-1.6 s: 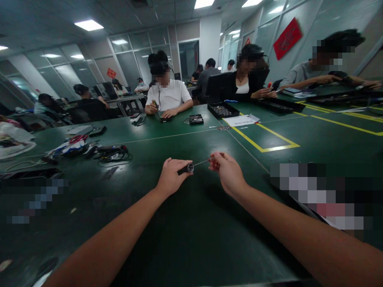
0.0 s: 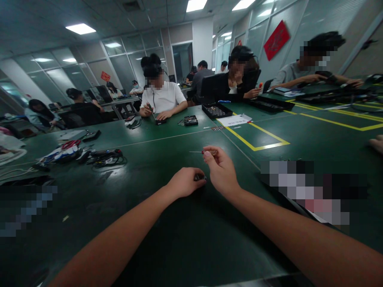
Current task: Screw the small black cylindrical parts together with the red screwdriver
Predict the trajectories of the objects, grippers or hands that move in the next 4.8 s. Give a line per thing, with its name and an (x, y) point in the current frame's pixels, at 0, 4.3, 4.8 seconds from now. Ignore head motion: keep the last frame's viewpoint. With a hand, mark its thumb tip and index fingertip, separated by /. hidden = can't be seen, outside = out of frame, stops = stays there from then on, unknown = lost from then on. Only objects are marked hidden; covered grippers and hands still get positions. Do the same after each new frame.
small red screwdriver: (202, 152) (197, 158) (198, 158)

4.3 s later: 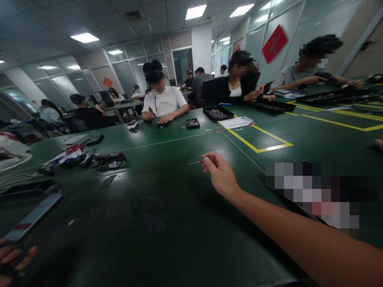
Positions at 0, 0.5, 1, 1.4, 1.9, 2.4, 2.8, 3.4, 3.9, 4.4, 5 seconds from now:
small red screwdriver: (201, 161) (202, 161) (202, 159) (206, 153) (202, 164) (199, 167) (199, 166) (200, 166) (202, 167) (197, 170) (198, 170)
black cylindrical housing with silver rim: hidden hidden hidden (167, 165) (182, 173) stops
right hand: (204, 157)/(201, 158) (204, 157)/(201, 158) (204, 158)/(201, 156) (208, 155)/(206, 153) (205, 159)/(202, 159) (201, 163)/(198, 163) (201, 164)/(199, 164) (202, 159)/(204, 167) (204, 155)/(215, 175) (197, 165)/(209, 178) (199, 166)/(194, 166)

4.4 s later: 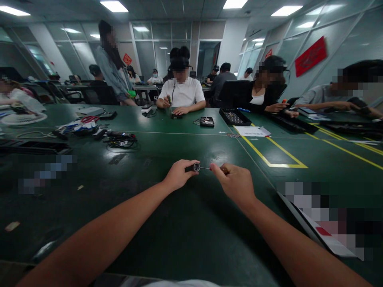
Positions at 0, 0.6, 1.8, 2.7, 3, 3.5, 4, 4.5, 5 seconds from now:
right hand: (212, 164)/(220, 179) (214, 165)/(206, 163) (219, 163)/(214, 162) (224, 156)/(221, 161) (219, 158)/(225, 176) (216, 161)/(214, 167) (219, 162)/(215, 161) (219, 160)/(214, 166) (221, 159)/(215, 165)

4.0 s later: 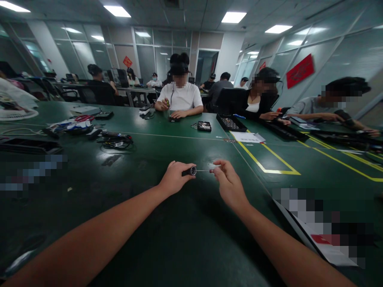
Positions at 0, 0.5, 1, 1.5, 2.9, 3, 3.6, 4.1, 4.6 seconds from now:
right hand: (216, 166)/(212, 165) (216, 164)/(211, 170) (218, 163)/(212, 169) (220, 163)/(213, 168) (214, 165)/(221, 182) (212, 166)/(221, 184) (208, 171)/(204, 169) (214, 167)/(209, 168) (222, 160)/(219, 165)

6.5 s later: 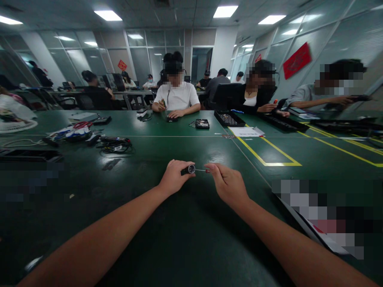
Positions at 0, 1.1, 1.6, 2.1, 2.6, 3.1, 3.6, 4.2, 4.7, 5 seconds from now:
small red screwdriver: (206, 171) (212, 166) (208, 168) (206, 168) (207, 169) (207, 166) (211, 166) (208, 166) (212, 165) (209, 164)
right hand: (209, 166)/(203, 168) (220, 156)/(217, 164) (211, 162)/(210, 171) (207, 167)/(208, 171) (212, 165)/(209, 161) (214, 162)/(214, 163) (218, 158)/(216, 163) (213, 161)/(212, 163) stops

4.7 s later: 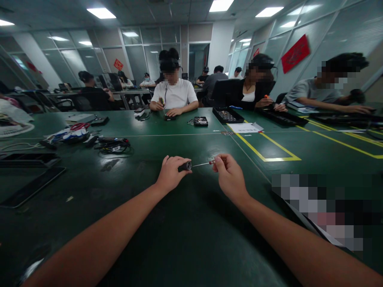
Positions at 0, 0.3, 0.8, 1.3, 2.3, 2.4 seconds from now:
small round black insert: (189, 166) (190, 167) (190, 166) (190, 167) (200, 166) (202, 165)

